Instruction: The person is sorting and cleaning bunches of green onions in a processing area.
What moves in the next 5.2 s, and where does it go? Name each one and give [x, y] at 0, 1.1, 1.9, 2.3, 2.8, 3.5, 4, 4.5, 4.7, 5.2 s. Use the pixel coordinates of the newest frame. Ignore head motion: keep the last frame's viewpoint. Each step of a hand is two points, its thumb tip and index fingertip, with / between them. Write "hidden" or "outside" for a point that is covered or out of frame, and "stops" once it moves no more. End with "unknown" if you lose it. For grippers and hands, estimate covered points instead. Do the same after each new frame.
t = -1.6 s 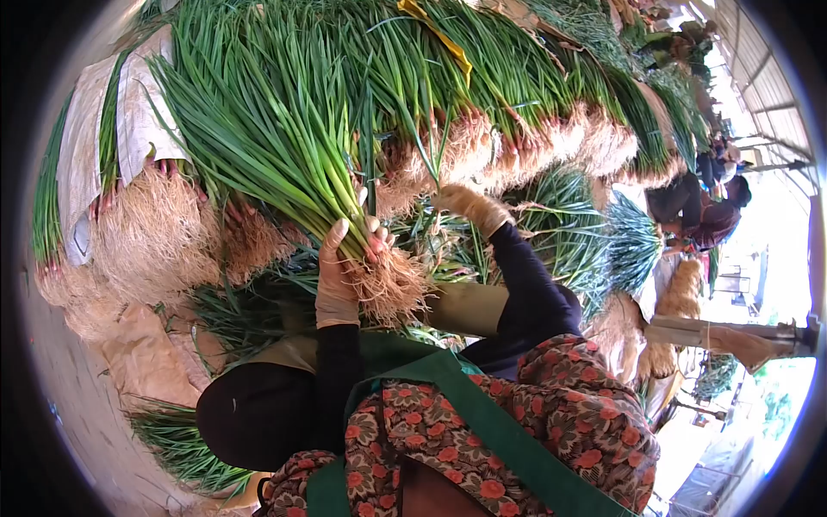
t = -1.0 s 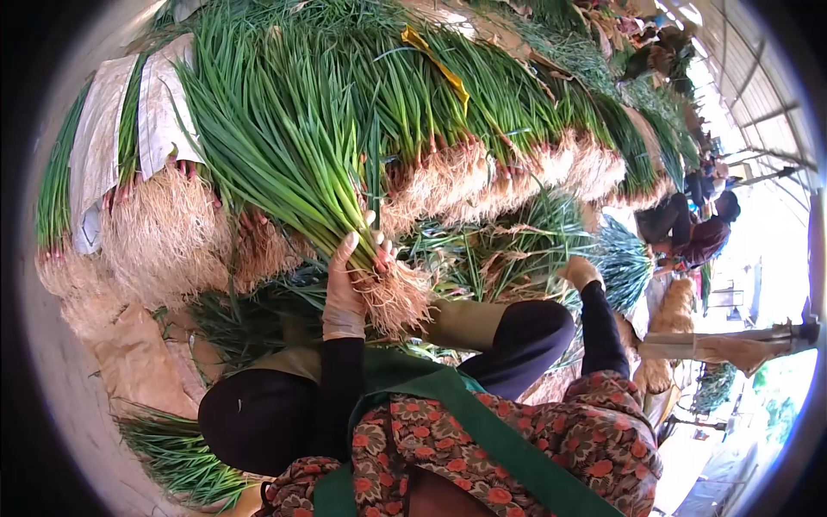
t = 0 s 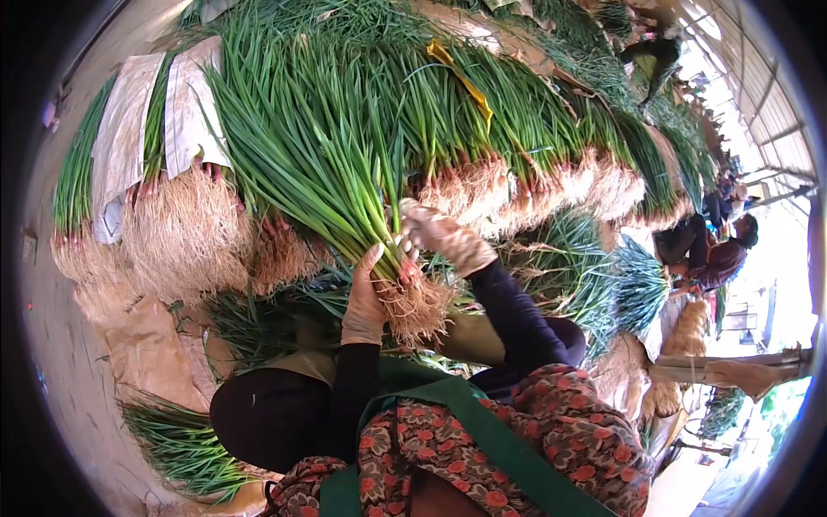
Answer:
large bunch of green onions: [336, 207] [351, 198] [350, 204] [356, 202] [359, 201] [355, 203] [356, 204] [356, 207] [355, 201] [365, 188]
left hand: [375, 245]/[399, 238] [384, 238]/[408, 239] [369, 243]/[402, 226] [385, 238]/[409, 233] [388, 236]/[413, 236] [378, 241]/[413, 229] [391, 238]/[415, 235] [380, 242]/[410, 238] [358, 248]/[397, 226] [387, 241]/[413, 236]
right hand: [409, 223]/[399, 221] [403, 195]/[410, 194] [417, 237]/[414, 231] [419, 237]/[415, 223] [426, 201]/[419, 210] [430, 224]/[423, 218] [438, 272]/[427, 262] [433, 205]/[423, 218] [435, 259]/[421, 251] [410, 209]/[415, 203]

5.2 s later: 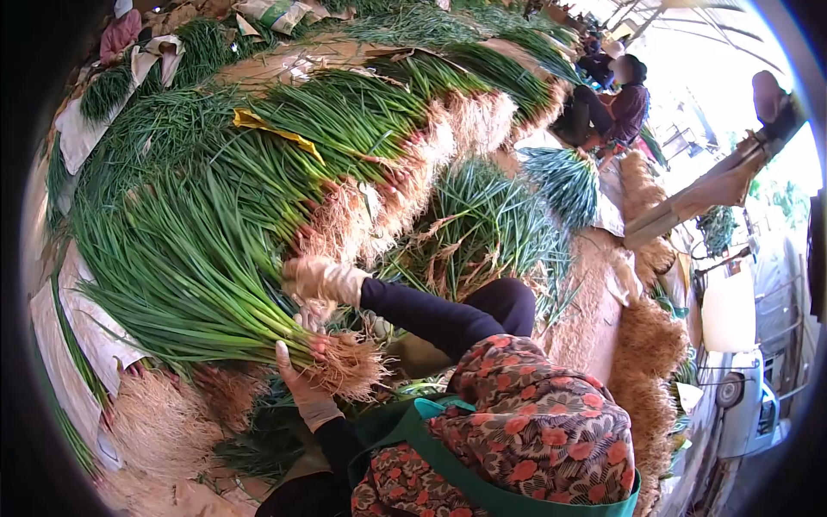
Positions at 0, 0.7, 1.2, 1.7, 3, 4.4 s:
large bunch of green onions: [233, 310] [229, 320] [232, 315] [239, 324] stops
left hand: [277, 341]/[299, 316] [264, 353]/[277, 314] [271, 345]/[296, 311] [284, 346]/[302, 324] [263, 364]/[289, 328] [269, 357]/[309, 371]
right hand: [287, 290]/[289, 279] [306, 235]/[310, 232] [338, 300]/[321, 289] [305, 304]/[298, 304] [332, 343]/[324, 346] [288, 304]/[293, 314]

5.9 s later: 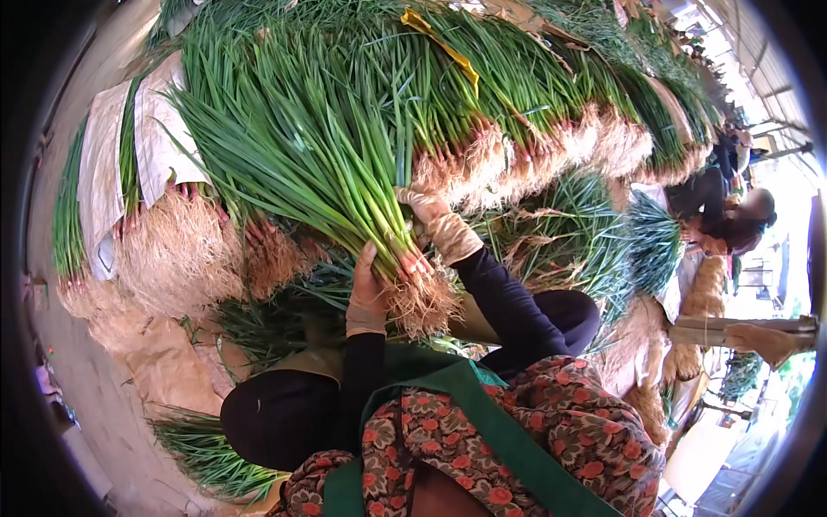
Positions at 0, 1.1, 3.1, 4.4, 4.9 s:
large bunch of green onions: [339, 194] [342, 198] [394, 184] [344, 201] [355, 199]
left hand: [368, 239]/[403, 226] [360, 242]/[390, 276] [360, 247]/[399, 243] [364, 238]/[409, 221] [373, 241]/[418, 252]
right hand: [400, 196]/[396, 206] [406, 213]/[401, 221] [429, 210]/[427, 208] [439, 151]/[448, 150] [441, 262]/[431, 241]

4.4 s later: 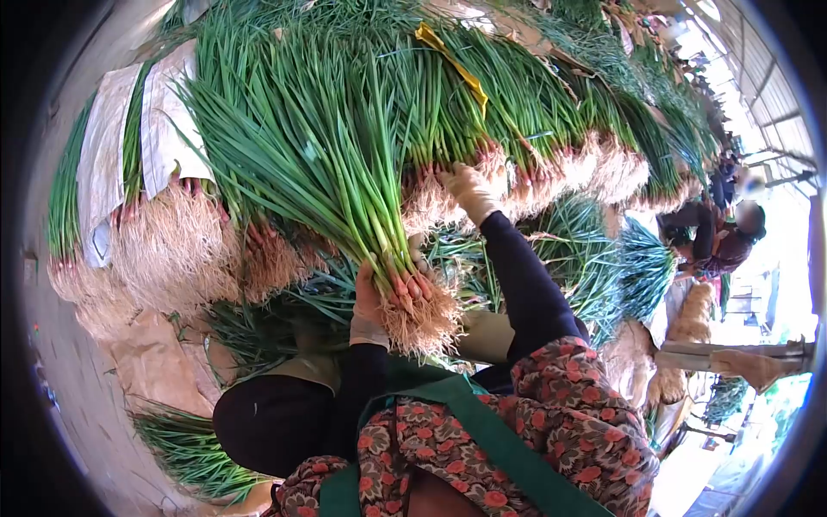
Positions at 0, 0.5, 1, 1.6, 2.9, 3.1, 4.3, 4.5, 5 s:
left hand: [369, 252]/[414, 239] [378, 256]/[420, 269] [370, 257]/[399, 286] [369, 265]/[402, 296] [376, 257]/[407, 252] [369, 253]/[399, 245] [365, 250]/[399, 255] [379, 250]/[404, 242] [362, 258]/[395, 251]
right hand: [444, 170]/[452, 170] [440, 280]/[431, 258] [433, 236]/[431, 227] [481, 208]/[478, 204] [431, 257]/[415, 245] [403, 224]/[395, 224] [440, 188]/[442, 177] [438, 252]/[436, 241] [414, 240]/[406, 240]

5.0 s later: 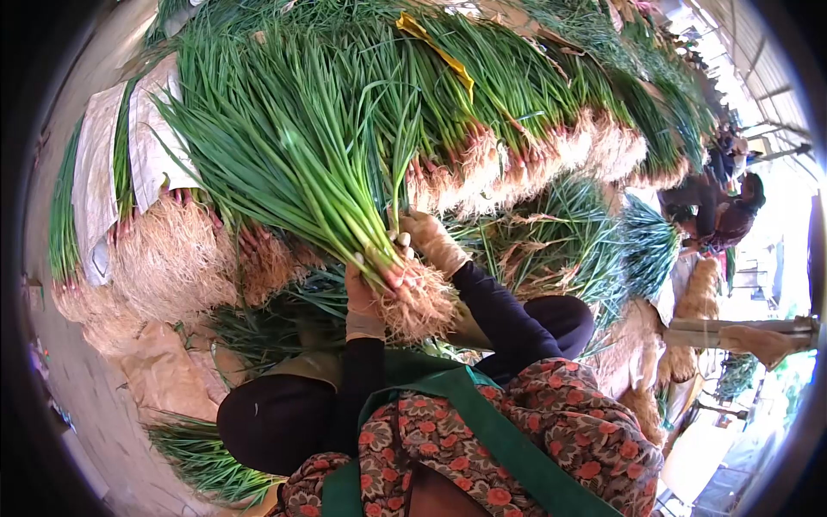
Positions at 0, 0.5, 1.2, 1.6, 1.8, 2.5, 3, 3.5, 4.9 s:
large bunch of green onions: [333, 207] [333, 189] [333, 203] [328, 209] [333, 218] [103, 395] hidden hidden hidden
left hand: [353, 252]/[387, 243] [368, 249]/[405, 238] [358, 258]/[388, 226] [375, 256]/[397, 244] [387, 264]/[414, 252] [171, 447]/[164, 424] outside unknown
right hand: [406, 230]/[398, 231] [482, 175]/[465, 177] [442, 226]/[427, 215] [611, 257]/[619, 247] [534, 266]/[537, 247] [481, 327]/[472, 338] [246, 386]/[218, 354] [321, 247]/[329, 257] [354, 366]/[349, 346]

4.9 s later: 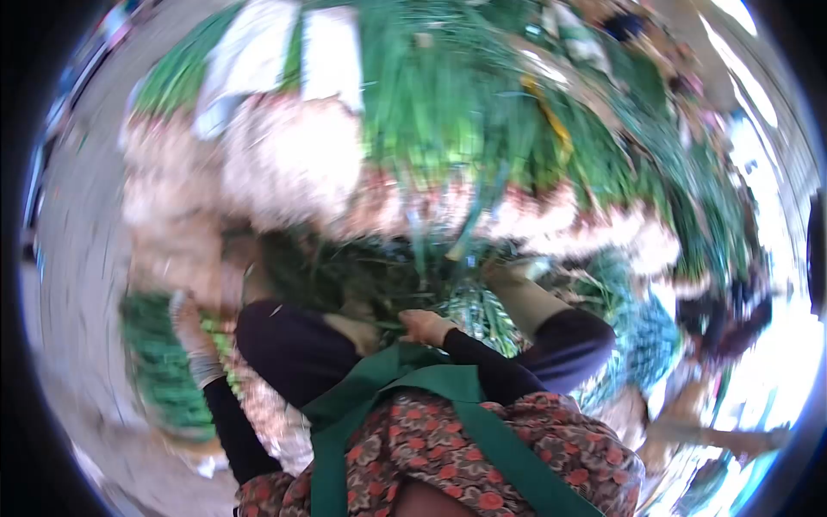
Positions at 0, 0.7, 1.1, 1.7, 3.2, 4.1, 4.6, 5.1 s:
small bunch of green onions: hidden [500, 184] [500, 192] [520, 167] [524, 182] [474, 175] [513, 192] [488, 190]
left hand: [189, 300]/[188, 289] [483, 222]/[485, 219] [491, 231]/[494, 232] [506, 187]/[520, 208] [515, 206]/[516, 217] [488, 207]/[487, 209] [507, 215]/[511, 233] [497, 216]/[495, 228]
right hand: [405, 329]/[405, 312] [495, 231]/[489, 230] [501, 206]/[490, 211] [484, 233]/[480, 238] [493, 206]/[484, 209] [499, 207]/[500, 210] [505, 204]/[493, 209] [486, 262]/[485, 261]

